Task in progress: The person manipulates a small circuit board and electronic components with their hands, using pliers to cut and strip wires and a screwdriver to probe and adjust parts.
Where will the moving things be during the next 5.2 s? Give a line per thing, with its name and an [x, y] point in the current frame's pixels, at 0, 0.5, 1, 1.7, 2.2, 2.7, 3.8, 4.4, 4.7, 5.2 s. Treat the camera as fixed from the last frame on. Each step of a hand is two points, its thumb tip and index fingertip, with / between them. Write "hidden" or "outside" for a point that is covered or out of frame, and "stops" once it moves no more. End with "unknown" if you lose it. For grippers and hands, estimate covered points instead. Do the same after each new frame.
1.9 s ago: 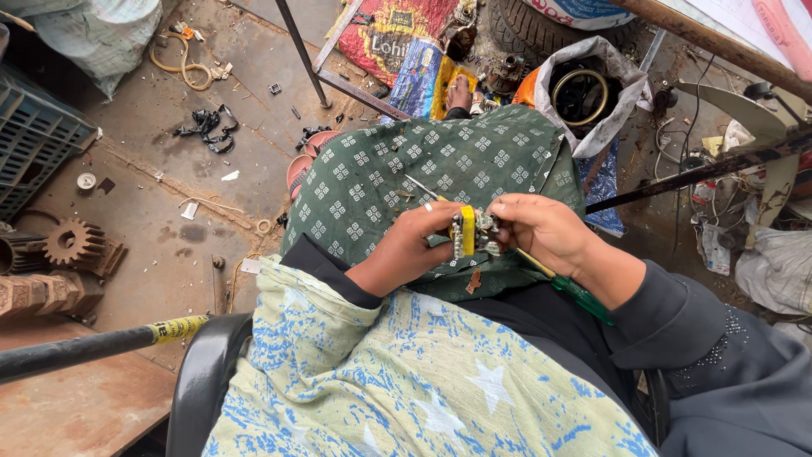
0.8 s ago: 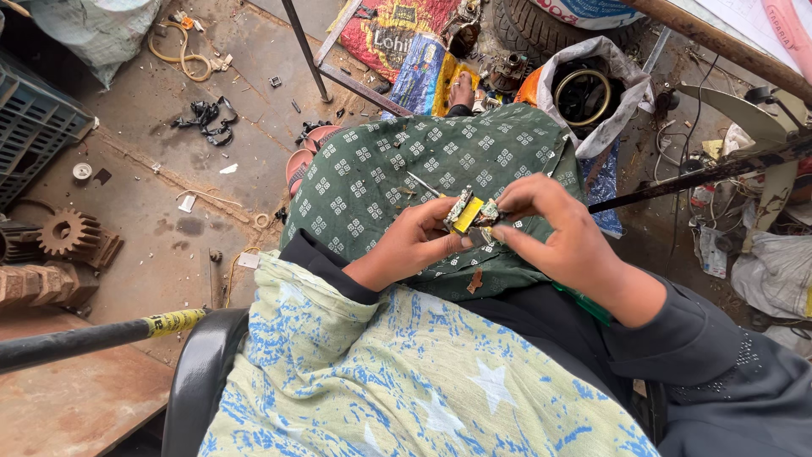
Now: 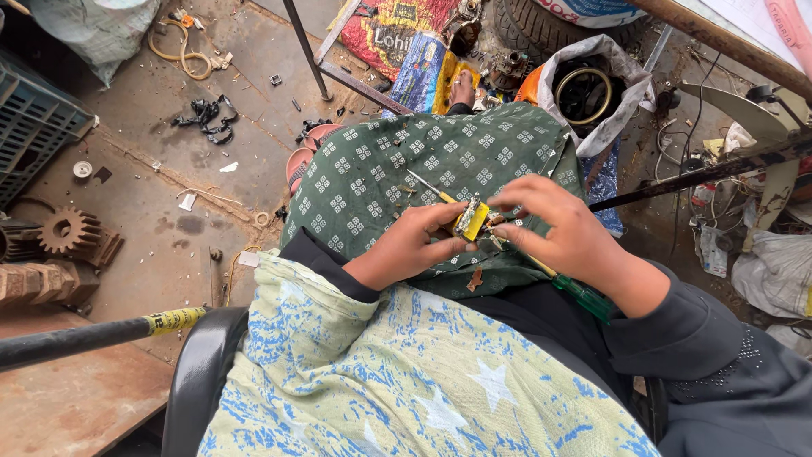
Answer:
small circuit board with yellow transformer: [473, 220] [477, 228] [465, 209] [455, 213] [443, 203] [432, 190] [421, 176] [436, 199] [440, 202] [433, 194]
pliers with pink and red handles: [789, 28] [789, 28] [789, 28] [789, 28] [789, 28] hidden [512, 242] [497, 238] stops
left hand: [466, 248]/[475, 207] [457, 243]/[477, 208] [460, 233]/[459, 193] [450, 211]/[461, 220] [438, 211]/[453, 204] [421, 189]/[439, 206] [444, 201]/[432, 172] [442, 219]/[433, 178] [441, 221]/[436, 183] [453, 216]/[445, 211]
right hand: [501, 228]/[495, 206] [497, 215]/[492, 227] [497, 238]/[493, 202] [512, 207]/[506, 176] unknown

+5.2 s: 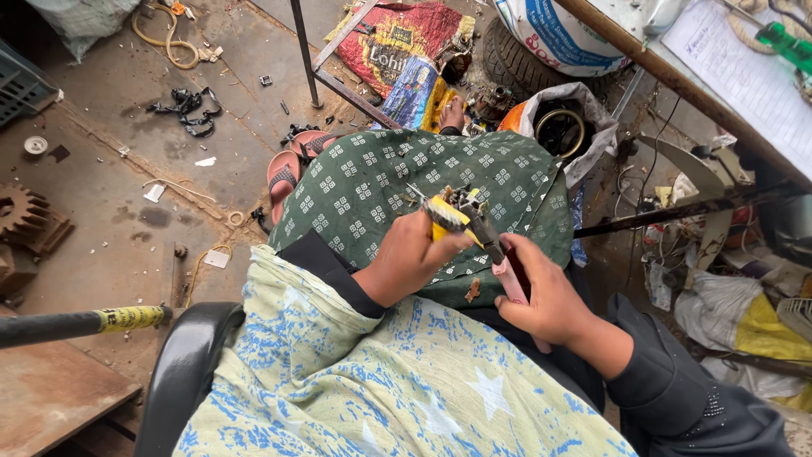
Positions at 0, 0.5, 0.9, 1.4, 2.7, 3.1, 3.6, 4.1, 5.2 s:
small circuit board with yellow transformer: [448, 213] [447, 231] [423, 207] [396, 192] [432, 245] [455, 261] [461, 256] [461, 264] [436, 237]
pliers with pink and red handles: [502, 264] [527, 274] [567, 257] [663, 16] [470, 251] [492, 251] stops
left hand: [467, 237]/[455, 231] [435, 201]/[446, 252] [433, 210]/[442, 225] [409, 195]/[414, 212] [453, 279]/[450, 272] [471, 298]/[469, 285] [473, 286]/[465, 269] [477, 304]/[463, 296] [460, 262]/[466, 242]
right hand: [503, 299]/[504, 236] [531, 314]/[519, 253] [554, 301]/[547, 239] outside/[594, 44] [512, 279]/[504, 238] [491, 256]/[480, 246] [479, 273]/[483, 246] [490, 254]/[484, 248] [666, 22]/outside

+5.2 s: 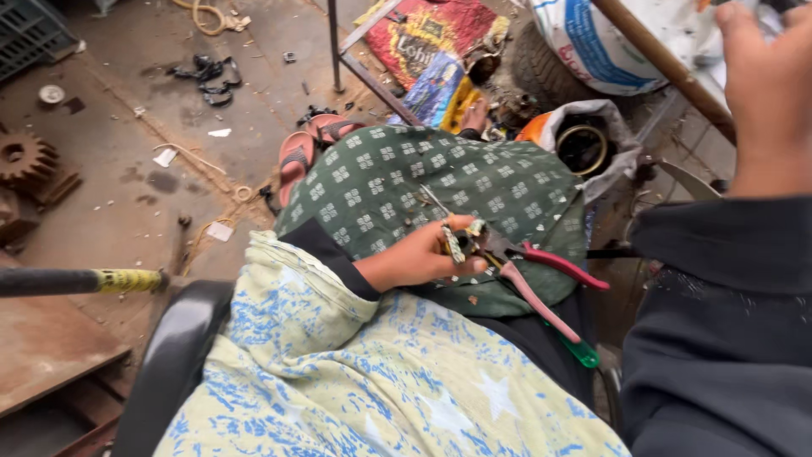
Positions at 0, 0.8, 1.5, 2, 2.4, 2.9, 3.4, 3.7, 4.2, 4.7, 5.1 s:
small circuit board with yellow transformer: [459, 241] [475, 263] [460, 232] [455, 230] [455, 230] [463, 243] [464, 242] [470, 254] [476, 236] [469, 242] [443, 228]
pliers with pink and red handles: [518, 260] [518, 260] [520, 257] [544, 263] [541, 282] [521, 287] [517, 283] [536, 299] [537, 277] [522, 281] [499, 273]
left hand: [482, 271]/[489, 250] [497, 298]/[493, 285] [484, 264]/[468, 267] [484, 266]/[478, 257] [473, 265]/[454, 265] [482, 285]/[471, 279] [490, 279]/[491, 276] [491, 293]/[492, 287] [492, 259]/[491, 225] [479, 266]/[475, 240] [449, 248]/[445, 221]
right hand: [732, 44]/[773, 7] [508, 272]/[495, 252] [541, 269]/[537, 241] [551, 271]/[556, 248] [509, 318]/[530, 264] [505, 308]/[506, 262] [510, 327]/[499, 269] [532, 341]/[499, 297] [521, 308]/[520, 255] [490, 307]/[481, 279] [495, 314]/[481, 264]

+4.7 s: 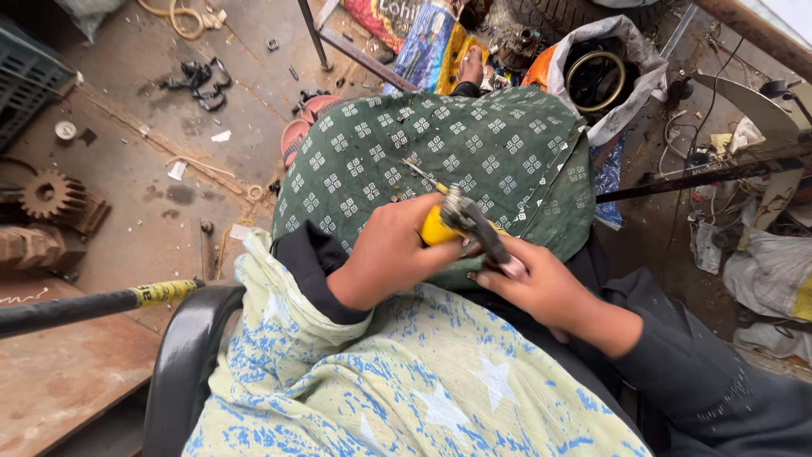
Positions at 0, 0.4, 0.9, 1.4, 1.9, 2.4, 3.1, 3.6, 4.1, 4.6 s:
small circuit board with yellow transformer: [444, 220] [421, 207] [346, 188] [427, 199] [430, 198] [434, 213] [433, 226] [439, 221] [451, 248] [426, 190]
pliers with pink and red handles: [500, 255] [479, 246] [528, 252] [503, 253] [507, 259] [502, 267] [497, 273] [487, 273] [507, 287] [507, 291]
left hand: [458, 244]/[450, 216] [430, 227]/[422, 199] [391, 210]/[382, 203] [442, 224]/[442, 191] [445, 219]/[441, 187] [441, 231]/[450, 201] [449, 231]/[448, 213] [458, 237]/[445, 219] [457, 292]/[469, 262] [438, 214]/[441, 182]
right hand: [483, 282]/[472, 254] [493, 287]/[472, 236] [537, 291]/[500, 247] [509, 286]/[493, 238] [525, 298]/[497, 245] [519, 298]/[488, 265] [496, 300]/[476, 287] [482, 290]/[480, 268] [503, 311]/[493, 290] [505, 314]/[494, 289]

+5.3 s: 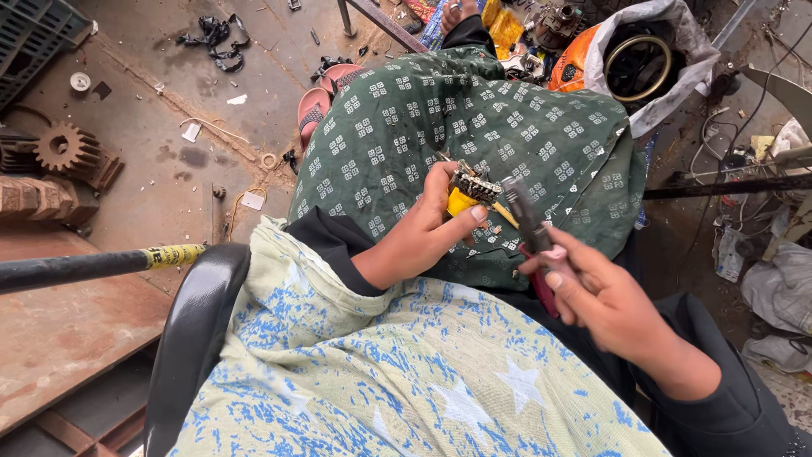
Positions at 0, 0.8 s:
right hand: [554, 279]/[543, 226] [555, 297]/[544, 228]

